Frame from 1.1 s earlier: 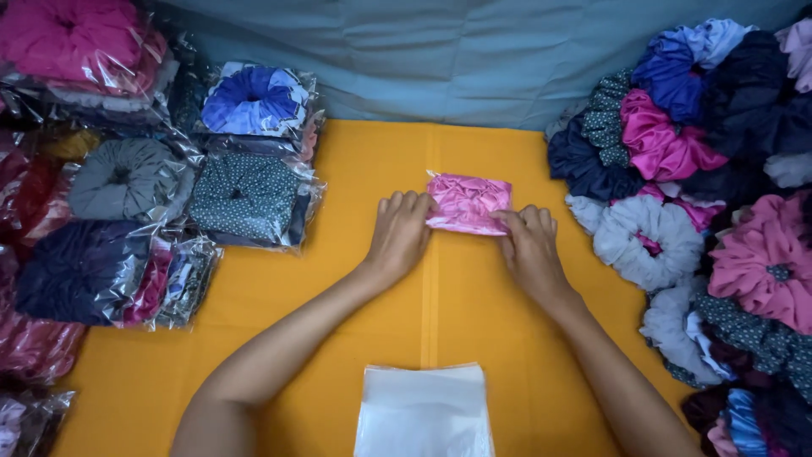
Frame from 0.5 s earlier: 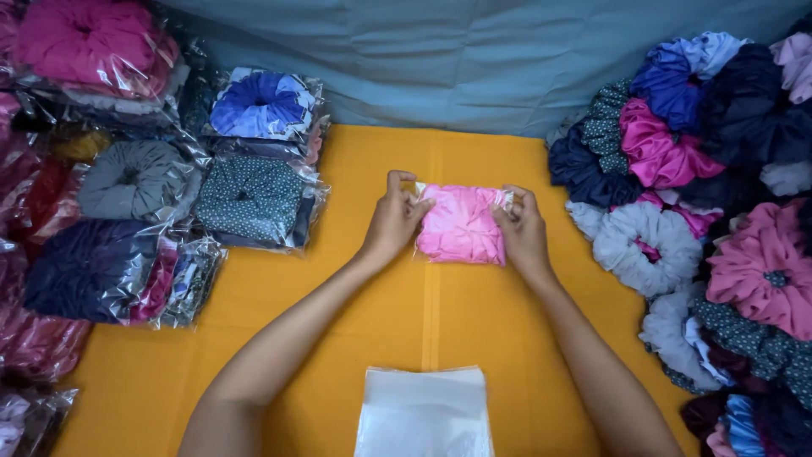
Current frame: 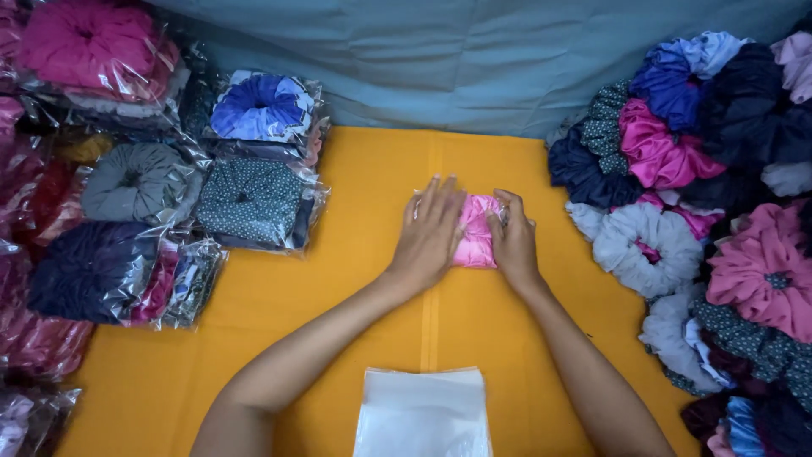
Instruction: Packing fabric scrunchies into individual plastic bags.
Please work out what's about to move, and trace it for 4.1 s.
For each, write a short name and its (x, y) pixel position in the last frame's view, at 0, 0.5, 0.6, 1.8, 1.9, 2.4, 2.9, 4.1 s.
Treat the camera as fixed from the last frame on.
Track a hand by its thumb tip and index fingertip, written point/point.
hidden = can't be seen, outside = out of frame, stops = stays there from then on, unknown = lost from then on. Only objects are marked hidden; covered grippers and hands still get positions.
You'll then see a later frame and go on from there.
pink scrunchie in clear plastic bag: (463, 231) (460, 230) (459, 229) (460, 232) (460, 232) (457, 233) (456, 233) (400, 213)
left hand: (461, 226)/(465, 194) (467, 232)/(462, 198) (465, 232)/(462, 198) (463, 235)/(461, 202) (463, 234)/(461, 202) (457, 238)/(453, 221) (449, 231)/(452, 222) (370, 205)/(370, 171)
right hand: (491, 215)/(497, 191) (489, 209)/(491, 192) (489, 210)/(491, 193) (467, 241)/(466, 205) (465, 241)/(464, 205) (463, 242)/(461, 207) (465, 243)/(461, 206) (425, 225)/(433, 183)

